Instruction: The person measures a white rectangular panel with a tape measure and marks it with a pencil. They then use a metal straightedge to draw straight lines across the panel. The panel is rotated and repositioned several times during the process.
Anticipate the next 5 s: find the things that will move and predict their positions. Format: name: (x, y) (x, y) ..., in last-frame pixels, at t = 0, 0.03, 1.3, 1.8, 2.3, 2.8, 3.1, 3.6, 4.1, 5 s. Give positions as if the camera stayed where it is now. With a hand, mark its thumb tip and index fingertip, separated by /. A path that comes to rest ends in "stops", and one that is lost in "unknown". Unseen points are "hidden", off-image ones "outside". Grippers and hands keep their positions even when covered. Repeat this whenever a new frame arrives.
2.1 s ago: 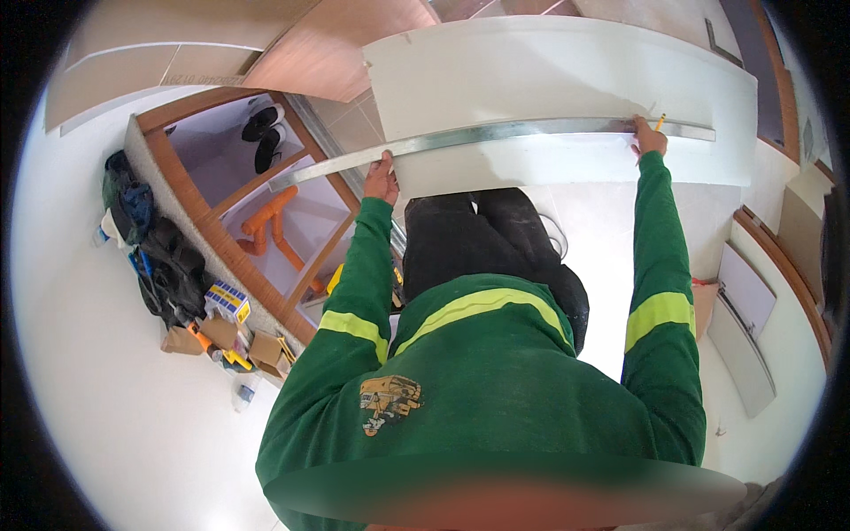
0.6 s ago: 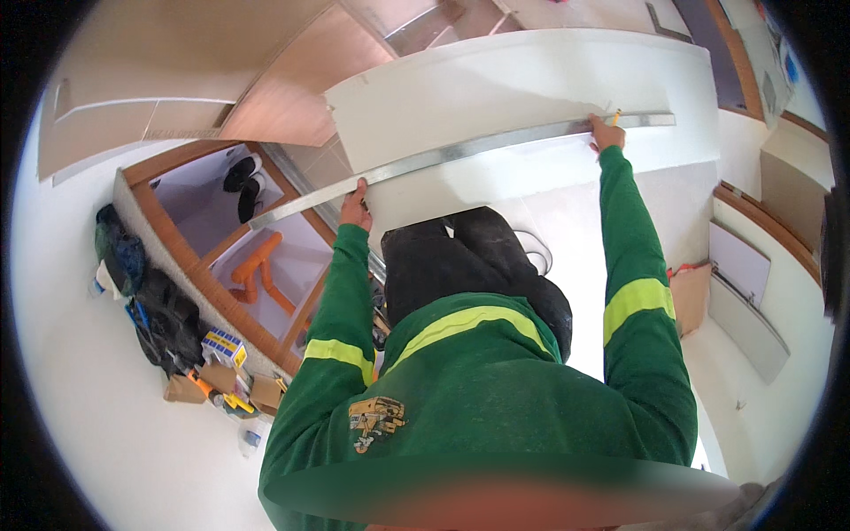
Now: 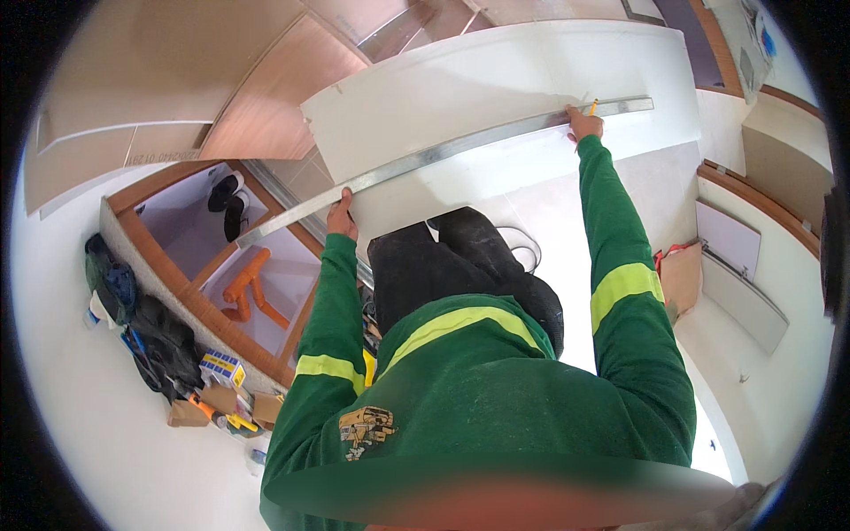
long metal straightedge: (449, 149) (449, 148) (454, 147) (452, 147) (457, 134) (452, 132) (451, 130) (451, 130) stops
yellow pencil: (592, 109) (593, 108) (589, 111) (590, 117) (570, 289) (516, 314) (560, 275) (543, 263) (543, 284) (557, 296)
left hand: (343, 189)/(349, 188) (344, 189)/(349, 188) (343, 189)/(350, 189) (342, 187)/(351, 189) (349, 173)/(362, 179) (353, 166)/(369, 173) (355, 165)/(371, 173) (354, 165)/(370, 173) (354, 165)/(371, 174) (362, 159)/(369, 174)
right hand: (566, 104)/(586, 124) (565, 104)/(586, 124) (563, 106)/(584, 124) (563, 112)/(582, 132) (552, 285)/(557, 295) (507, 309)/(506, 313) (539, 271)/(542, 276) (524, 263)/(526, 271) (528, 280)/(527, 288) (540, 291)/(539, 297)

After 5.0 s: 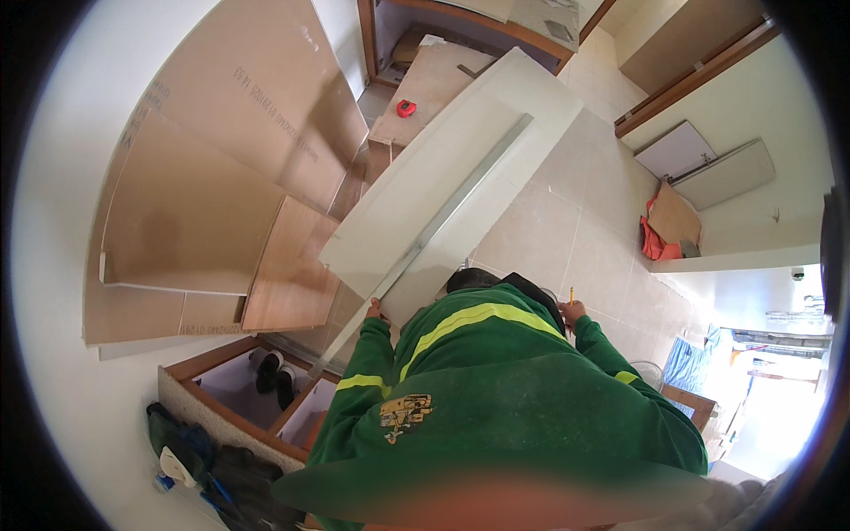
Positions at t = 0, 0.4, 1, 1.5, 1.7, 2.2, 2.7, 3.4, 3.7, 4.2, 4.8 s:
long metal straightedge: (426, 235) (425, 235) (435, 216) (426, 227) (430, 220) (428, 221) (433, 218) (416, 256) (415, 258) (421, 256) (432, 250)
yellow pencil: (571, 296) (561, 266) (208, 355) (211, 314) outside outside (236, 389) (559, 242) (577, 284) (560, 235) (502, 169)
left hand: (372, 292)/(383, 304) (369, 292)/(384, 304) (368, 291)/(383, 295) (364, 293)/(378, 297) (364, 292)/(378, 296) (361, 294)/(374, 298) (361, 295)/(374, 299) (376, 303)/(380, 312) (373, 303)/(380, 308) (370, 311)/(373, 316) (369, 319)/(370, 325)
right hand: (556, 302)/(560, 308) (542, 272)/(547, 273) outside/(201, 372) outside/(214, 376) outside/(141, 306) outside/(222, 428) outside/(246, 419) (546, 244)/(547, 251) (562, 287)/(562, 293) (543, 239)/(544, 244) (483, 175)/(503, 182)

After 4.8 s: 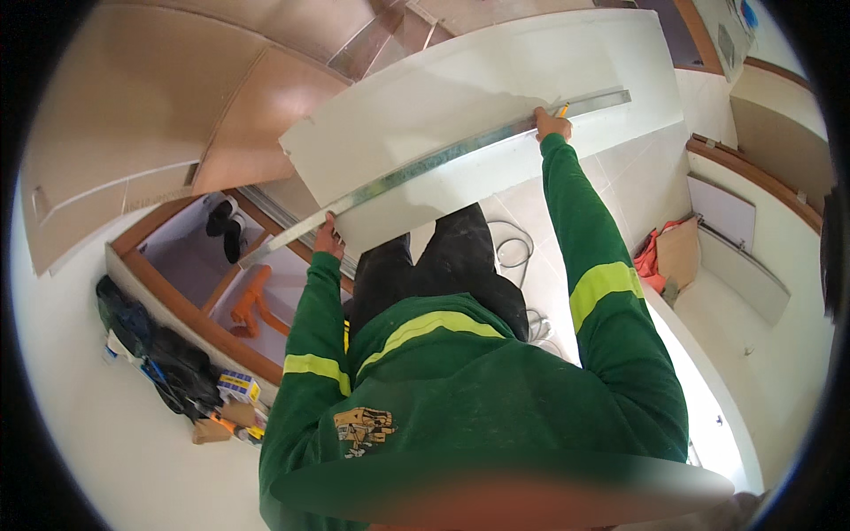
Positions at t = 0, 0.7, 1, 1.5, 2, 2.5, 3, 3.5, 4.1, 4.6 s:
long metal straightedge: (432, 161) (458, 234) (507, 278) (551, 352) (567, 479) (578, 392) (561, 351) (548, 352) stops
yellow pencil: (562, 113) (592, 274) (629, 355) (630, 485) (595, 499) (578, 399) (555, 357) (545, 358) stops
left hand: (329, 211)/(331, 211) (299, 194)/(327, 194) (293, 189)/(328, 187) (315, 209)/(334, 217) (384, 234)/(380, 246) (358, 232)/(354, 224) (351, 236)/(350, 225) (358, 226)/(349, 223) (360, 226)/(353, 216) (365, 227)/(356, 228)
right hand: (536, 107)/(553, 125) (580, 259)/(573, 265) (624, 338)/(616, 342) (625, 479)/(636, 463) (588, 487)/(601, 485) (572, 391)/(583, 390) (552, 348)/(561, 347) (553, 345)/(554, 353) stops

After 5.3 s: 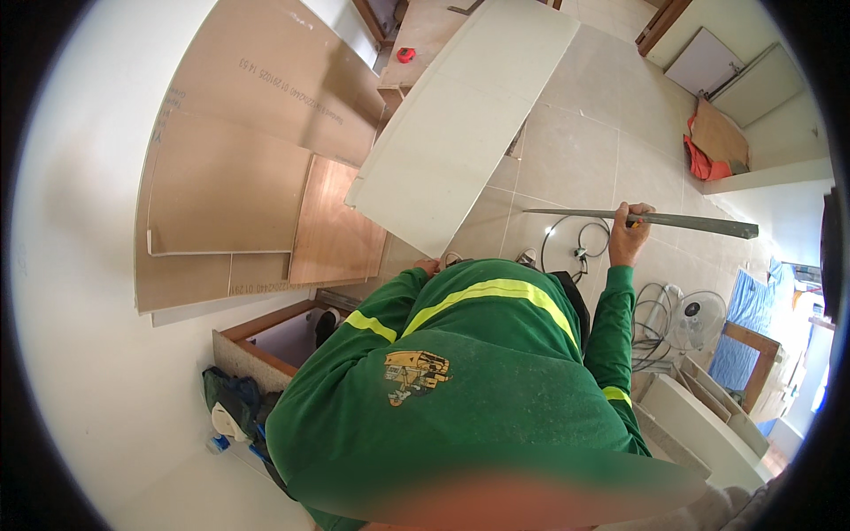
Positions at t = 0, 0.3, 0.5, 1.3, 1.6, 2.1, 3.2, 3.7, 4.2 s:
long metal straightedge: (618, 215) (618, 217) (618, 217) (620, 221) (621, 226) (621, 238) (610, 244) (614, 216) (610, 225)
yellow pencil: (630, 223) (630, 225) (630, 225) (630, 231) (631, 235) (640, 254) (626, 260) (631, 222) (630, 235)
left hand: (443, 260)/(440, 265) (444, 260)/(440, 263) (444, 260)/(440, 263) (442, 260)/(440, 266) (442, 258)/(441, 261) (439, 256)/(444, 264) (441, 258)/(436, 263) (439, 258)/(427, 253) (445, 256)/(436, 254)
right hand: (623, 204)/(630, 212) (625, 206)/(631, 214) (624, 207)/(630, 214) (625, 212)/(632, 218) (625, 217)/(632, 223) (630, 234)/(636, 239) (619, 242)/(624, 246) (623, 208)/(629, 211) (622, 219)/(628, 223)

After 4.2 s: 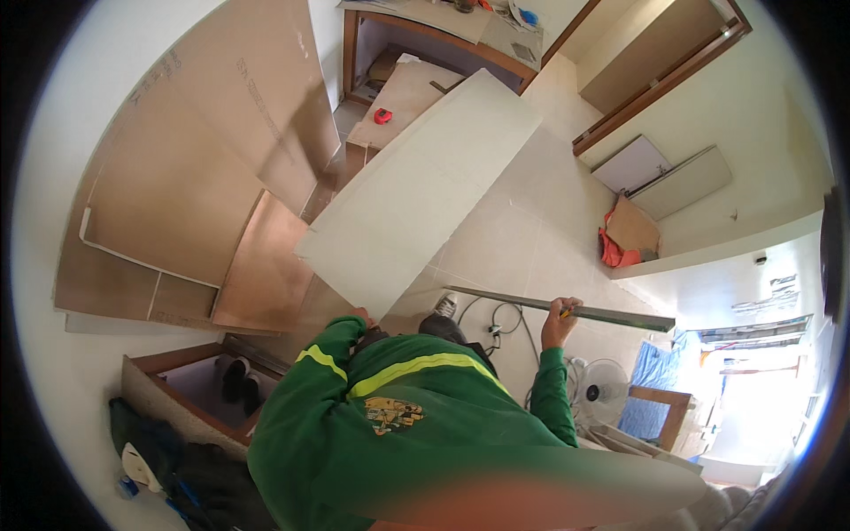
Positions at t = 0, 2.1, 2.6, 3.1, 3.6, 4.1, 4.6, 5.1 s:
long metal straightedge: (547, 305) (530, 275) (540, 278) (544, 277) (546, 282) (554, 292) (554, 306) (565, 304)
yellow pencil: (564, 313) (531, 278) (539, 282) (544, 281) (547, 287) (556, 295) (572, 313) (583, 311)
left hand: (374, 321)/(364, 318) (348, 340)/(339, 338) (347, 337)/(337, 336) (346, 335)/(336, 335) (346, 334)/(336, 334) (343, 324)/(337, 329) (352, 295)/(352, 298) (340, 300)/(326, 300)
right hand: (559, 300)/(564, 304) (523, 271)/(532, 265) (532, 274)/(540, 270) (538, 273)/(545, 270) (542, 277)/(548, 276) (552, 285)/(555, 287) (566, 300)/(571, 303) (576, 298)/(580, 301)

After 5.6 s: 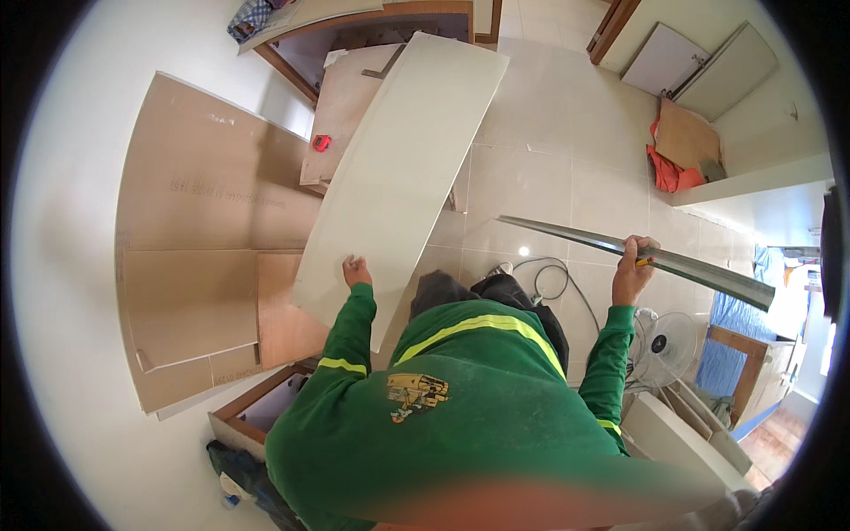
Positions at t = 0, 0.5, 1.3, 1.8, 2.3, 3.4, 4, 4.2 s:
long metal straightedge: (618, 247) (631, 172) (631, 111) (642, 111) (645, 111) outside outside outside
yellow pencil: (643, 262) (657, 185) (670, 109) (672, 108) (666, 112) outside outside outside
left hand: (362, 256)/(353, 253) (390, 85)/(373, 86) (406, 62)/(402, 61) (399, 49)/(396, 52) (459, 171)/(435, 150) (443, 250)/(428, 265) (535, 226)/(528, 249) (539, 214)/(530, 238)
right hand: (630, 243)/(636, 244) (647, 173)/(651, 176) (657, 106)/(660, 106) (658, 105)/(662, 103) (653, 104)/(653, 106) outside outside outside

